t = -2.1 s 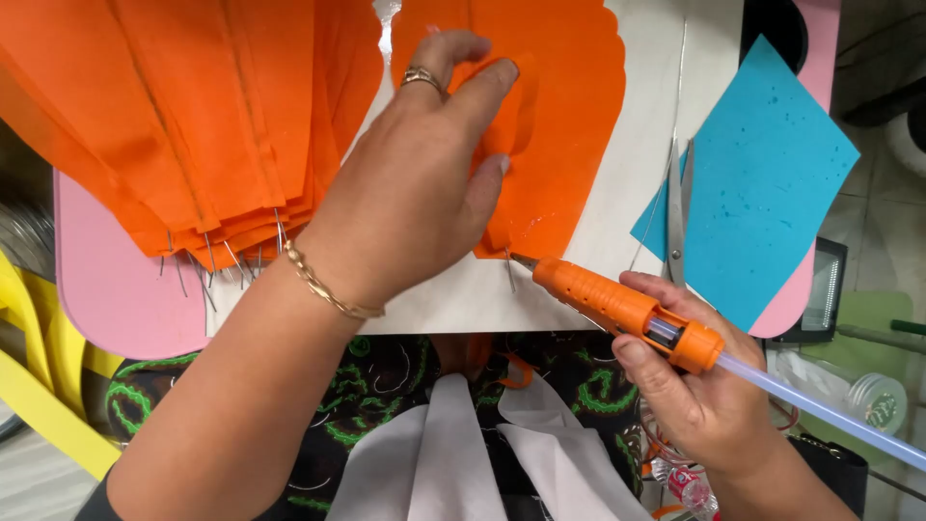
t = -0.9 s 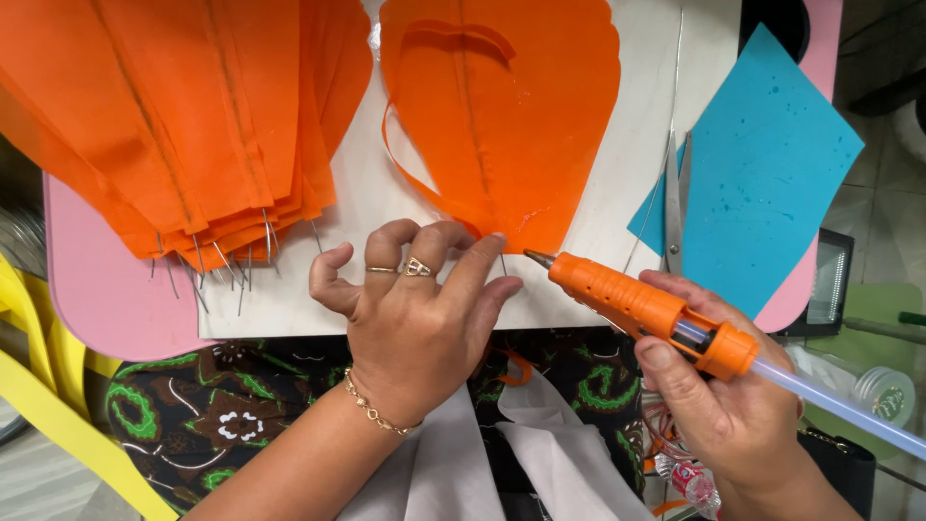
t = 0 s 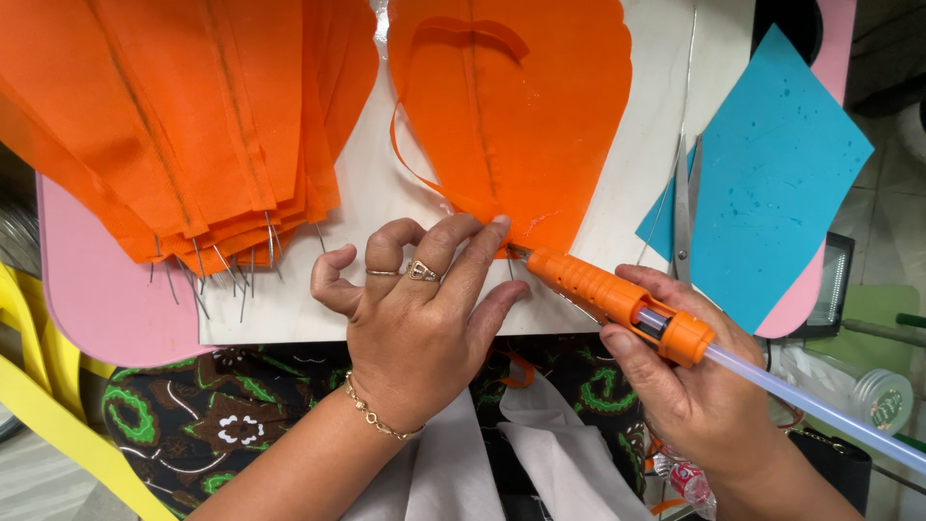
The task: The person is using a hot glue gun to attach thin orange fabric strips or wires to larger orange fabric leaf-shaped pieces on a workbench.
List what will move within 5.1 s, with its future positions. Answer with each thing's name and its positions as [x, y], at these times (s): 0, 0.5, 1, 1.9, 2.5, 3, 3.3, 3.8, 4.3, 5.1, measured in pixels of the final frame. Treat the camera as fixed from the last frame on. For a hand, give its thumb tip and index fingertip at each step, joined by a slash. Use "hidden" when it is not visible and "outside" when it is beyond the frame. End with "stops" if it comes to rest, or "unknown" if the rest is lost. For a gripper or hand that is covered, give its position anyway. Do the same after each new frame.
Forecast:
orange hot glue gun: [619, 301] [620, 305] [619, 301] [624, 308] [618, 309] [634, 321] [660, 373] [859, 309] [856, 289] [799, 250]
thin orange fabric strip: [395, 137] [394, 138] [392, 137] [389, 136] [386, 135] [395, 130] [405, 103] [423, 100] [433, 97] [448, 110]
left hand: [520, 272]/[495, 223] [521, 272]/[493, 223] [519, 274]/[493, 223] [522, 273]/[493, 222] [520, 270]/[493, 221] [520, 270]/[502, 208] [524, 271]/[494, 211] [533, 281]/[517, 222] [529, 284]/[521, 225] [520, 295]/[540, 265]
right hand: [617, 333]/[630, 276] [617, 336]/[630, 282] [615, 330]/[630, 283] [617, 341]/[640, 289] [612, 343]/[627, 289] [625, 358]/[651, 303] [640, 410]/[713, 349] [805, 356]/[924, 315] [809, 330]/[922, 289] [802, 300]/[857, 249]

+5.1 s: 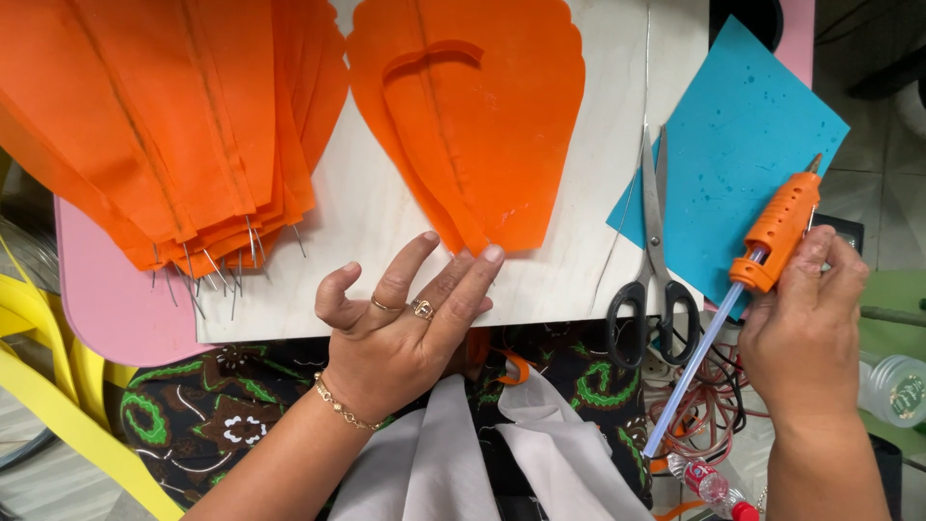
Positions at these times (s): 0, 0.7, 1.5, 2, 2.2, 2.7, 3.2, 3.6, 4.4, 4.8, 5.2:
thin orange fabric strip: [398, 119] [396, 116] [576, 340] [553, 396] [540, 396] [529, 393] [544, 384] [539, 377] [537, 371] [545, 375] [530, 333]
left hand: [481, 285]/[495, 255] [480, 294]/[492, 258] [473, 304]/[476, 265] [426, 288]/[453, 248] [459, 267]/[472, 201] [468, 255]/[466, 229] [479, 250]/[473, 242] [496, 271]/[484, 251] [485, 258]/[477, 252] [495, 271]/[477, 253] [509, 286]/[481, 252]
right hand: [779, 283]/[821, 228] [738, 273]/[790, 207] [733, 366]/[672, 358] outside outside outside [640, 291]/[639, 271] [525, 208]/[532, 202] [468, 209]/[492, 177] [466, 191]/[498, 149] [452, 182]/[494, 128]

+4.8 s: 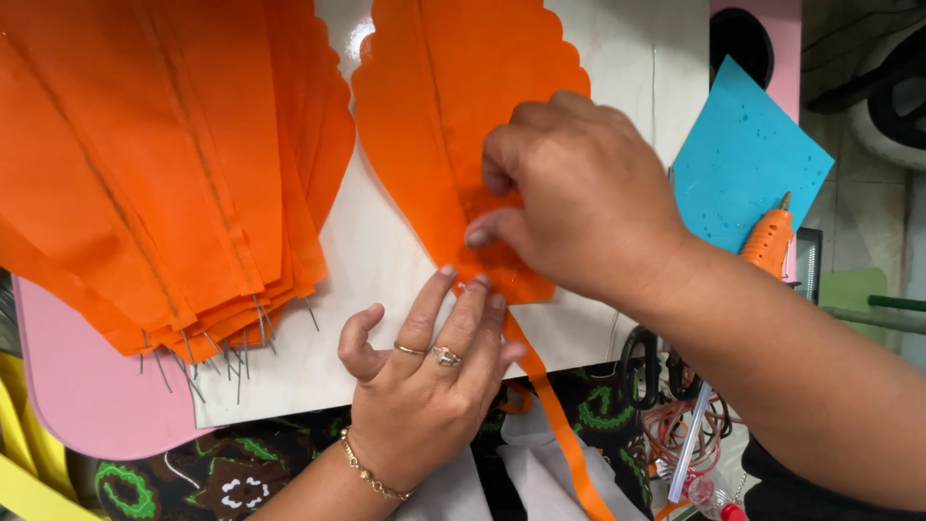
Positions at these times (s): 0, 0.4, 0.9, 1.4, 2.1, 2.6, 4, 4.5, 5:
thin orange fabric strip: [554, 412] [540, 370] stops
left hand: [514, 329]/[494, 310] [535, 352]/[499, 310] [522, 320]/[507, 297] [557, 304]/[492, 187] [559, 298]/[487, 184] [558, 301]/[487, 184] [551, 304]/[484, 187] [547, 303]/[482, 193] [546, 313]/[475, 195]
right hand: [474, 237]/[509, 196] [458, 227]/[503, 175] [867, 119]/[869, 122] [575, 186]/[562, 172] [602, 189]/[593, 210] [581, 191]/[577, 183] [584, 246]/[607, 181] [781, 104]/[742, 137] outside/[924, 1]

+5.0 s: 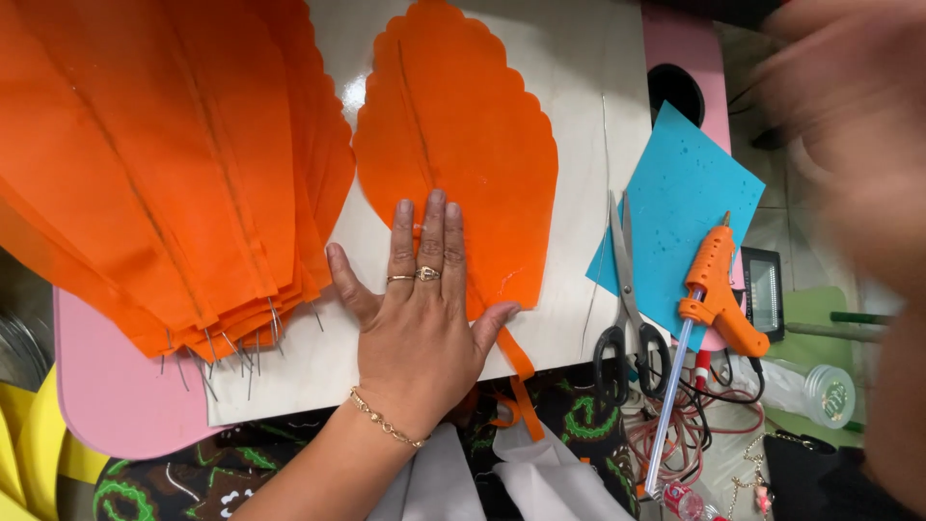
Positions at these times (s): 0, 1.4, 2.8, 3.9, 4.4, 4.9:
left hand: [521, 307]/[457, 207] [525, 304]/[456, 206] [528, 296]/[455, 202] [435, 246]/[440, 173] [447, 236]/[439, 172] [471, 340]/[492, 324]
right hand: [815, 123]/[767, 57] [542, 138]/[542, 144] [487, 132]/[487, 147] [500, 108]/[508, 134] unknown

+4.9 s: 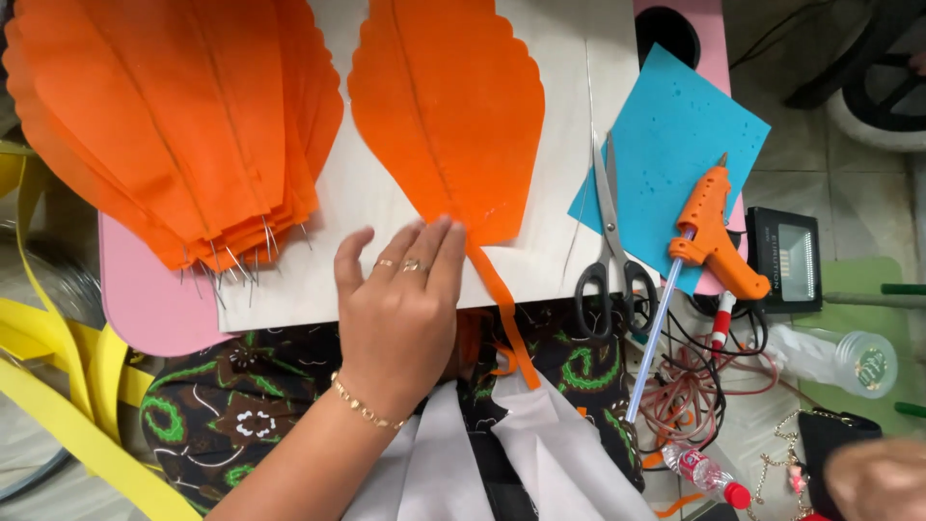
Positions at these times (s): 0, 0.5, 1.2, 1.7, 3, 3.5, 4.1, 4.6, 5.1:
left hand: [444, 250]/[462, 234] [494, 470]/[547, 357] [384, 467]/[468, 461] [407, 415]/[413, 433] outside [382, 444]/[391, 418] [613, 477]/[659, 436] outside [604, 415]/[634, 374]

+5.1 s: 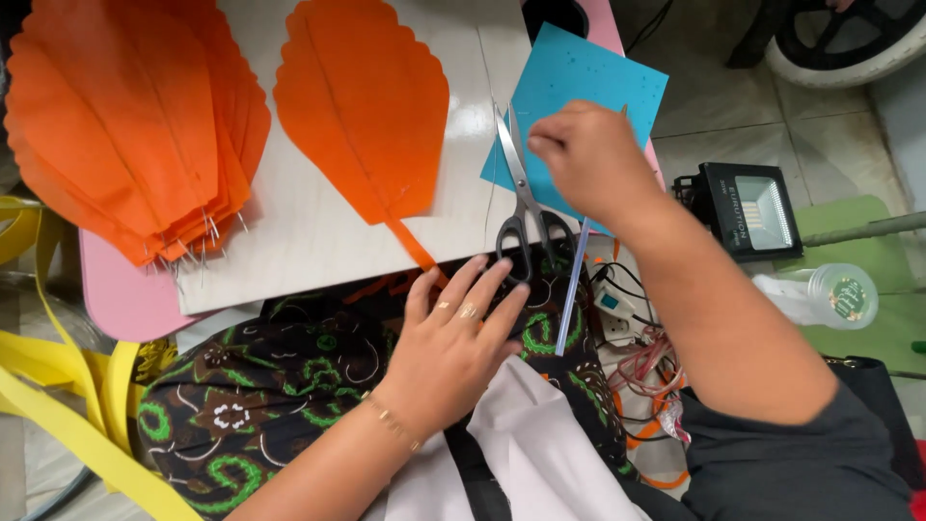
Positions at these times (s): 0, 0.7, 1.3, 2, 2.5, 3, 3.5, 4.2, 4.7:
orange hot glue gun: [612, 170] [612, 170] [612, 170] [612, 170] [612, 170] [612, 170] [612, 170] [612, 170] [632, 157]
blue square sheet: [579, 104] [579, 104] [579, 104] [579, 104] [579, 104] [579, 104] [579, 104] [581, 120] [592, 120]
left hand: [514, 342]/[522, 292] [528, 276]/[555, 230] [505, 219]/[471, 218] [441, 215]/[472, 202] [596, 277]/[590, 169] [500, 420]/[458, 425] [362, 350]/[316, 376] [547, 282]/[556, 229] [533, 283]/[540, 238]
right hand: [537, 136]/[535, 146] [514, 81]/[513, 97] [516, 83]/[518, 92] [552, 89]/[548, 93] outside/[904, 360] [757, 434]/[739, 398] [801, 307]/[810, 298] [635, 225]/[621, 227] [661, 212]/[651, 224]

